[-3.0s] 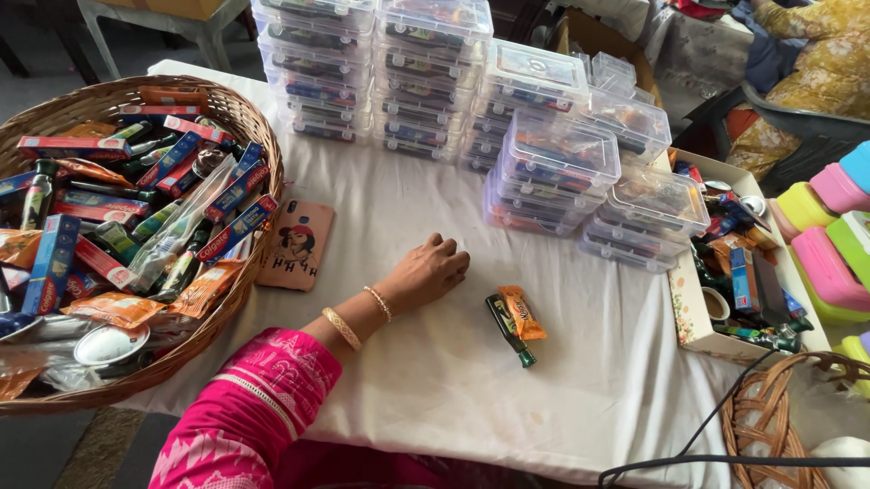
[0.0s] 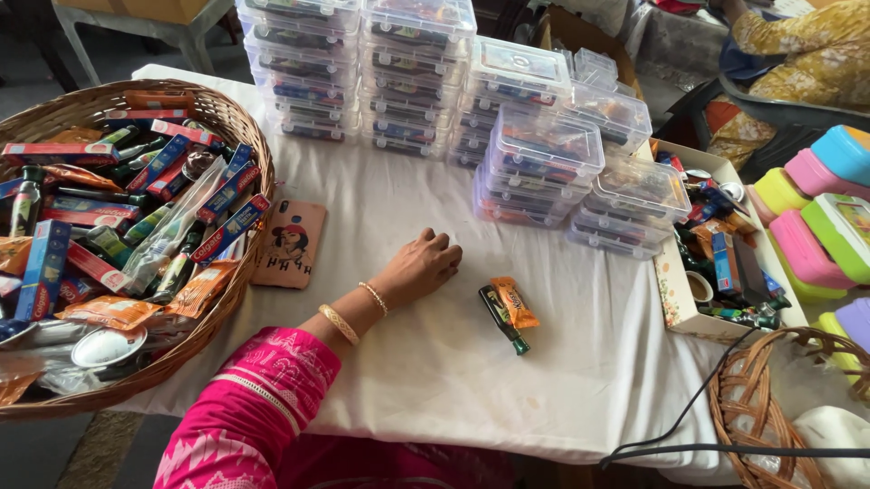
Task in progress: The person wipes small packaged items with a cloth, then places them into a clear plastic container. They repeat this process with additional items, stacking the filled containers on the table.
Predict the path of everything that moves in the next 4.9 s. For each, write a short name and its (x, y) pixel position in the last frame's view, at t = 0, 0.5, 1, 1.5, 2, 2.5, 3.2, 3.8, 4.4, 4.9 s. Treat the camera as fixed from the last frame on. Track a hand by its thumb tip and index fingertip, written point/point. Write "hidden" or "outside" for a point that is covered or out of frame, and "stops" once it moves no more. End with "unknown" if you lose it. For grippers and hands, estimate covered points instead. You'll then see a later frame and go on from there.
small dark green bottle: (502, 319) (502, 319) (502, 319) (502, 319) (502, 319) (516, 315) (525, 317) (528, 316) (542, 314) (515, 312)
orange soap packet: (514, 302) (514, 302) (514, 302) (514, 302) (514, 302) (524, 295) (527, 290) (549, 292) (560, 300) (516, 296)
small clear plastic bag: hidden hidden hidden (520, 399) (499, 291) (472, 318) (475, 318) (492, 314) (481, 335) (488, 324)
pink cloth: hidden hidden hidden (525, 458) (520, 408) (515, 404) (529, 400) (531, 402) (532, 398) (520, 399)
left hand: (455, 271)/(453, 262) (458, 269)/(455, 259) (483, 280)/(475, 273) (519, 418)/(539, 372) (462, 296)/(475, 277) (455, 342)/(467, 291) (466, 364)/(487, 342) (475, 296)/(476, 285) (470, 309)/(488, 285) (469, 301)/(485, 272)

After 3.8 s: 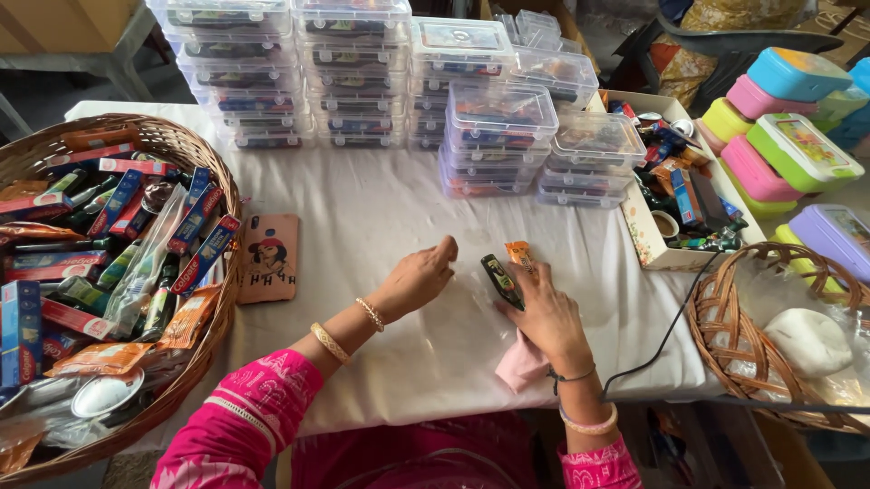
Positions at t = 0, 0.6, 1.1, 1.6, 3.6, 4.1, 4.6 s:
small dark green bottle: (503, 283) (517, 278) (489, 281) (473, 305) stops
orange soap packet: (519, 255) (531, 261) (488, 265) (488, 291) stops
small clear plastic bag: (469, 288) (461, 310) (467, 299) (474, 279) stops
pink cloth: (521, 364) (520, 360) (508, 364) (516, 409) hidden hidden hidden
left hand: (449, 273)/(448, 262) (447, 287)/(460, 260) (444, 279)/(455, 248) (432, 267)/(448, 238) (437, 266)/(442, 251) stops
right hand: (496, 304)/(516, 265) (524, 296)/(532, 262) (503, 301)/(504, 271) (489, 366)/(489, 330) unknown

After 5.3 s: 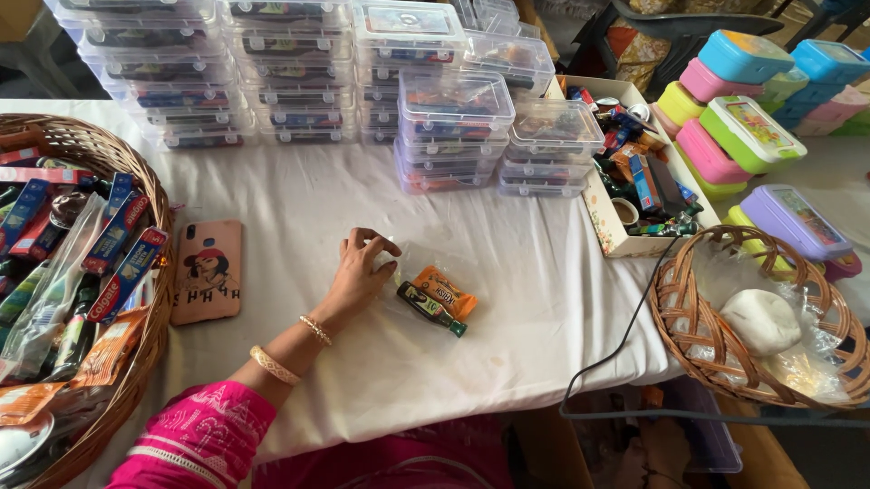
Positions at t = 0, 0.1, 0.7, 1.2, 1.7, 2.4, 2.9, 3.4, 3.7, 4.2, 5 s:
small clear plastic bag: (432, 278) (432, 280) (431, 278) (424, 277) (424, 277) (435, 281) (429, 282) (420, 283) (419, 279) (406, 273) (406, 269)
pink cloth: hidden hidden (655, 460) outside (663, 478) (656, 478) (652, 477) (572, 478) (479, 479) (456, 353) (429, 252)
blue and red toothpaste box: hidden hidden hidden (674, 444) (670, 420) (660, 421) (653, 422) (517, 473) (449, 417) (435, 273) (443, 281)
small round dark blue jar: hidden hidden hidden hidden hidden hidden hidden outside (424, 433) (432, 268) hidden
left hand: (394, 267)/(397, 252) (393, 268)/(397, 252) (393, 268)/(397, 254) (383, 269)/(389, 253) (383, 269)/(389, 253) (392, 269)/(395, 256) (386, 270)/(392, 254) (366, 263)/(387, 249) (370, 262)/(388, 249) (377, 266)/(389, 251) (392, 267)/(400, 263)
right hand: (632, 409)/(652, 429) (633, 409)/(655, 432) (650, 409)/(654, 428) (669, 424)/(663, 418) (656, 423)/(665, 427) (622, 449)/(631, 435) (636, 437)/(643, 444) outside/(498, 488) (418, 455)/(429, 417) (421, 289)/(454, 248) (429, 216)/(437, 209)

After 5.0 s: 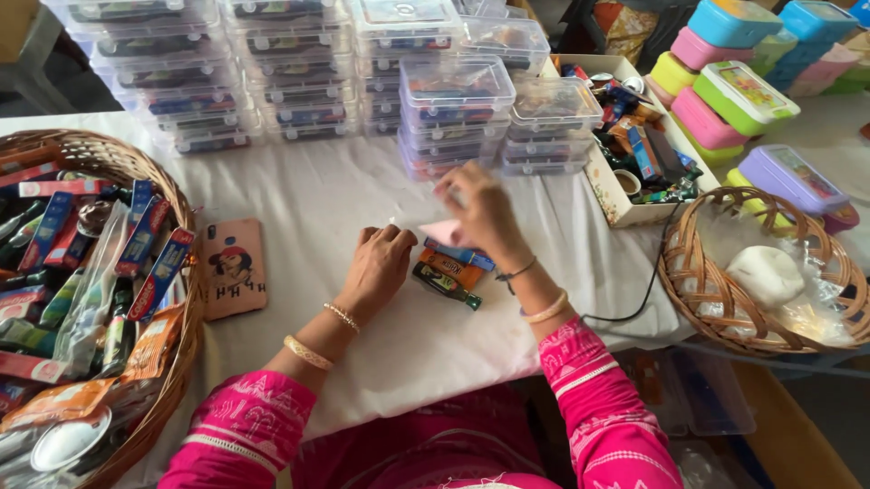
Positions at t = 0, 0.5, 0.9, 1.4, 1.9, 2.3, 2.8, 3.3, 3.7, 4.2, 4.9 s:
small clear plastic bag: (421, 249) (404, 238) stops
pink cloth: (443, 228) (438, 235) (457, 218) (421, 202) (450, 205) (465, 196) (454, 200) (481, 208) (434, 221) (442, 249) (440, 252)
blue and red toothpaste box: (459, 254) (459, 254) (463, 251) (418, 217) (434, 214) (435, 206) (448, 243) (435, 222) (425, 202) (430, 211) (441, 221)
left hand: (408, 248)/(415, 243) (416, 250)/(417, 239) (448, 255)/(442, 238) (431, 224)/(425, 211) (439, 227)/(439, 206) (420, 210)/(417, 188) (439, 216)/(444, 209) (427, 200)/(419, 192) (428, 204)/(425, 197) (422, 192)/(412, 185) (424, 196)/(429, 179)
right hand: (441, 192)/(448, 186) (438, 224)/(442, 218) (452, 204)/(463, 204) (435, 214)/(436, 192) (447, 199)/(449, 208) (465, 190)/(465, 196) (466, 195)/(457, 199) (490, 182)/(482, 182) (425, 233)/(425, 185) (426, 237)/(432, 206) (436, 215)/(431, 188)

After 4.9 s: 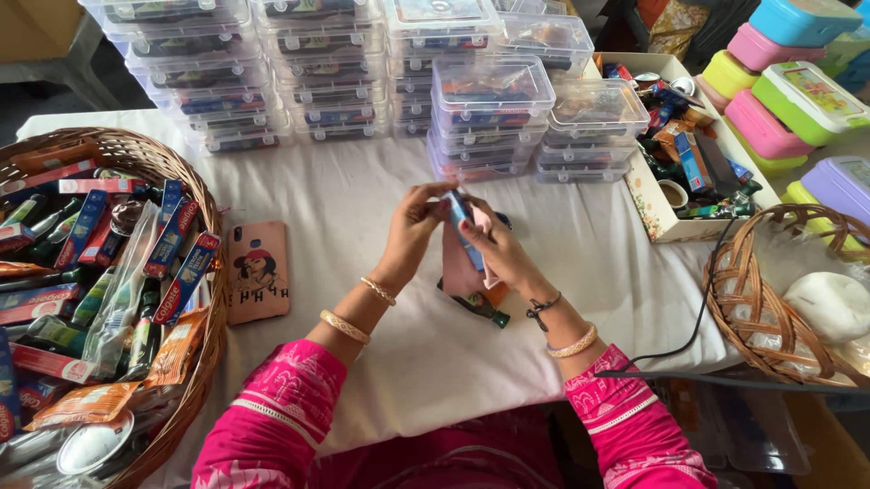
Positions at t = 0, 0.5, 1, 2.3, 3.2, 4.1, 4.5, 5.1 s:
small dark green bottle: (477, 304) (477, 304) (477, 304) (477, 304) (467, 254) (466, 210) (464, 226) (458, 213)
pink cloth: (464, 264) (500, 230) (514, 229) (488, 223) (490, 225) (484, 234) (474, 231) (490, 233)
blue and red toothpaste box: (466, 231) (482, 244) (494, 257) (402, 207) stops
left hand: (449, 204)/(455, 187) (487, 244)/(483, 197) (506, 268)/(505, 219) (481, 289)/(484, 260) (474, 229)/(476, 230) (464, 219)/(465, 195) (459, 209)/(461, 206) (437, 195)/(445, 186)
right hand: (462, 225)/(457, 195) (507, 205)/(480, 186) (541, 188)/(502, 205) (499, 233)/(484, 211) (475, 211)/(475, 206) (468, 221)/(464, 204) (449, 236)/(459, 211) (483, 206)/(475, 216)

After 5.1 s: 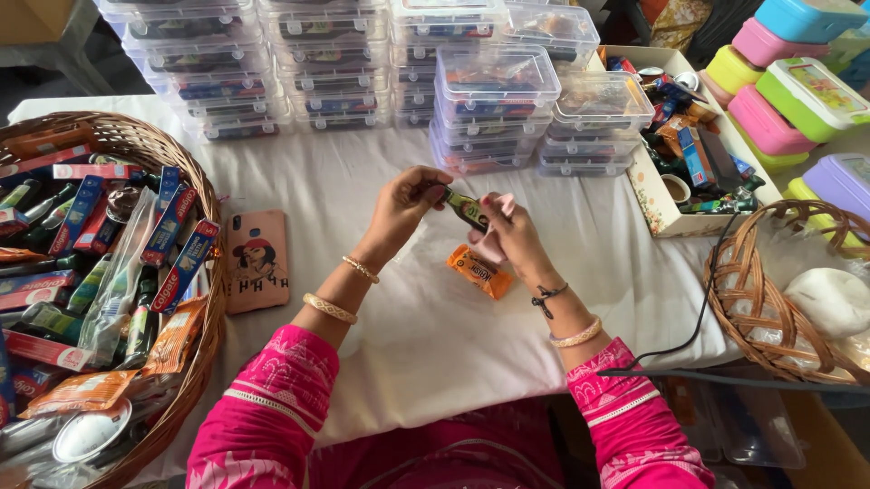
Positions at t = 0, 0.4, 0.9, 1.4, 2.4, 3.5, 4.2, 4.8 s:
small dark green bottle: (464, 208) (453, 185) (400, 181) (393, 180) stops
orange soap packet: (481, 272) (481, 272) (481, 272) (488, 270) (433, 214) (431, 211) (438, 209) (440, 209)
small clear plastic bag: hidden (440, 262) (440, 262) (440, 262) (440, 262) (457, 275) (458, 276) (451, 273)
pink cloth: (493, 228) (513, 220) (520, 207) (518, 204) (491, 214) (500, 216) (511, 197) (485, 236)
left hand: (441, 190)/(448, 181) (420, 178)/(423, 169) (375, 182)/(375, 174) (476, 277)/(476, 252) (430, 196)/(422, 187) (464, 247)/(459, 240) (457, 261)/(460, 242) (430, 245)/(424, 221)
right hand: (486, 201)/(478, 211) (511, 183)/(507, 195) (523, 179)/(524, 169) (538, 178)/(527, 168) (484, 216)/(490, 198) (486, 228)/(495, 203) (507, 201)/(506, 187) (468, 246)/(476, 238)

